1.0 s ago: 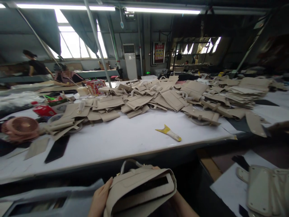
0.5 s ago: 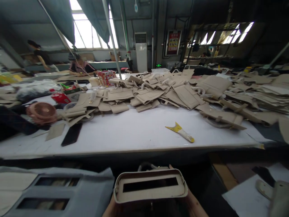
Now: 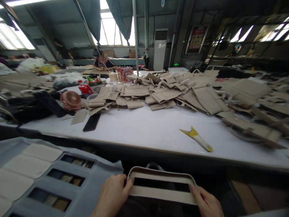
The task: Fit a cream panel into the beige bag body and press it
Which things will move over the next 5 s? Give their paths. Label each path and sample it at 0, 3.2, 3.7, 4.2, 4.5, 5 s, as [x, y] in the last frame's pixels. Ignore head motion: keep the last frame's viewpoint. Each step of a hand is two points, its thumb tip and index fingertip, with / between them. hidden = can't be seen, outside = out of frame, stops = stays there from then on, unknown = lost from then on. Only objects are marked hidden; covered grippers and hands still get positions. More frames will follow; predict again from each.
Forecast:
beige bag body with handles: [162, 192] hidden hidden [153, 198] stops
cream rounded panel: [4, 206] outside outside outside hidden hidden
left hand: [131, 177]/[126, 192] outside outside [24, 197]/[17, 208] outside/[133, 201] [121, 181]/[107, 164]

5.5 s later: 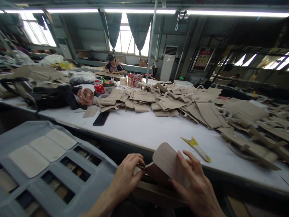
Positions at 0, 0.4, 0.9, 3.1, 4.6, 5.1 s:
beige bag body with handles: [156, 197] [147, 193] [143, 196] [159, 188] [159, 181] [158, 181]
cream rounded panel: [170, 164] [165, 173] [157, 181] [163, 179] stops
left hand: [143, 168]/[144, 166] [129, 165]/[140, 163] [129, 167]/[141, 164] [137, 167]/[141, 164] [181, 199]/[189, 196] unknown
right hand: [177, 175]/[180, 154] [165, 178]/[159, 161] [159, 186]/[151, 171] [145, 180]/[142, 172] unknown

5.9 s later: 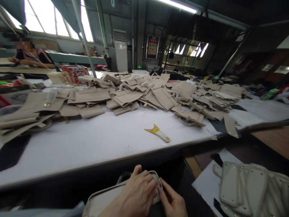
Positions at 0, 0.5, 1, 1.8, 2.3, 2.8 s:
beige bag body with handles: [123, 200] [126, 200] [129, 199] [130, 200] [128, 199] [123, 204]
cream rounded panel: [123, 200] [131, 200] [132, 198] [132, 200] [129, 199] [123, 202]
left hand: [154, 191]/[156, 192] [153, 176]/[160, 177] [151, 174]/[158, 179] [149, 175]/[157, 179] [144, 177]/[155, 177] [108, 195]/[119, 179]
right hand: [160, 190]/[158, 179] [158, 185]/[154, 179] [156, 182]/[152, 184] [151, 178]/[155, 191] [148, 177]/[149, 190] [144, 178]/[143, 169]

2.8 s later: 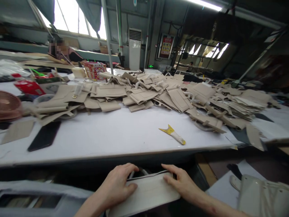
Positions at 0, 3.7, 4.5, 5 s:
beige bag body with handles: [144, 197] [141, 189] [146, 202] [146, 203]
left hand: [132, 186]/[140, 173] [127, 188]/[127, 188] [161, 203]/[158, 198] [166, 199]/[164, 205]
right hand: [164, 176]/[160, 167] [157, 176]/[150, 178] [174, 185]/[155, 183] unknown

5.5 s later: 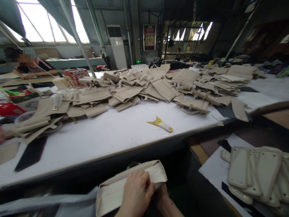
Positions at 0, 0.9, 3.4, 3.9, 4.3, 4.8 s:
beige bag body with handles: [132, 192] [132, 196] [131, 187] [142, 177] [144, 175] [144, 175]
cream rounded panel: [131, 188] [132, 188] [132, 187] [144, 178] [146, 176] [146, 177]
left hand: [150, 184]/[149, 189] [138, 190]/[140, 196] [103, 157]/[117, 156] [173, 153]/[167, 178] [174, 159]/[165, 181] [170, 177]/[168, 178]

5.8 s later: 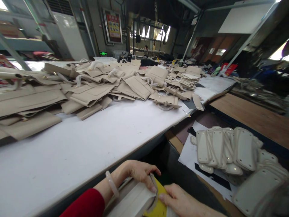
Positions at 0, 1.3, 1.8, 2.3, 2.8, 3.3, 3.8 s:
beige bag body with handles: [130, 201] [128, 213] [135, 205] [131, 206] [129, 203] [124, 207] [124, 208]
cream rounded panel: [134, 204] [130, 212] [138, 203] [135, 205] [133, 203] stops
yellow notched scraper tool: [163, 204] [170, 186] [145, 167] [150, 168] [154, 165] [152, 161] [154, 162]
left hand: [156, 200]/[162, 176] [141, 175]/[144, 180] [143, 178]/[143, 189] [143, 179]/[138, 195] [142, 181]/[135, 159] [142, 181]/[146, 171] [142, 179]/[146, 170]
right hand: [160, 197]/[164, 207] [160, 176]/[157, 190] [137, 169]/[139, 179] [147, 167]/[149, 168] [149, 168]/[155, 164] [141, 165]/[149, 161] [141, 164]/[150, 162]

